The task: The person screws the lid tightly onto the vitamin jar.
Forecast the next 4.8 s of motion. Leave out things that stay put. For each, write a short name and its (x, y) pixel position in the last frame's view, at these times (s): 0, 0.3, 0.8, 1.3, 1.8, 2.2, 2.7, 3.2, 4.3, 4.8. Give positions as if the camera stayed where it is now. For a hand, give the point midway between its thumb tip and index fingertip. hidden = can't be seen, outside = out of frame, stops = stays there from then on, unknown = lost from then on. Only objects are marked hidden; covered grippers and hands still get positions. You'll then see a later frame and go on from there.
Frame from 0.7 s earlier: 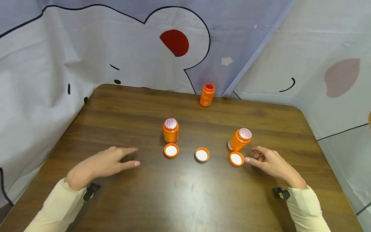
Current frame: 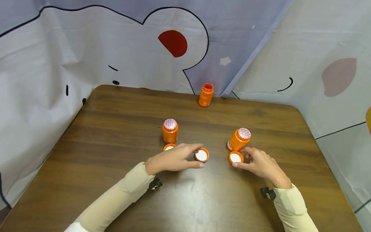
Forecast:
orange jar lid: (235, 158) (235, 158) (236, 160) (236, 161) (242, 162) (253, 158) (252, 137) (247, 132) stops
left hand: (203, 154) (215, 146) (233, 143) (238, 138) stops
right hand: (235, 158) (233, 158) (232, 158) (234, 157) (236, 158) (248, 158) (244, 139) (246, 136) (238, 131) (237, 130)

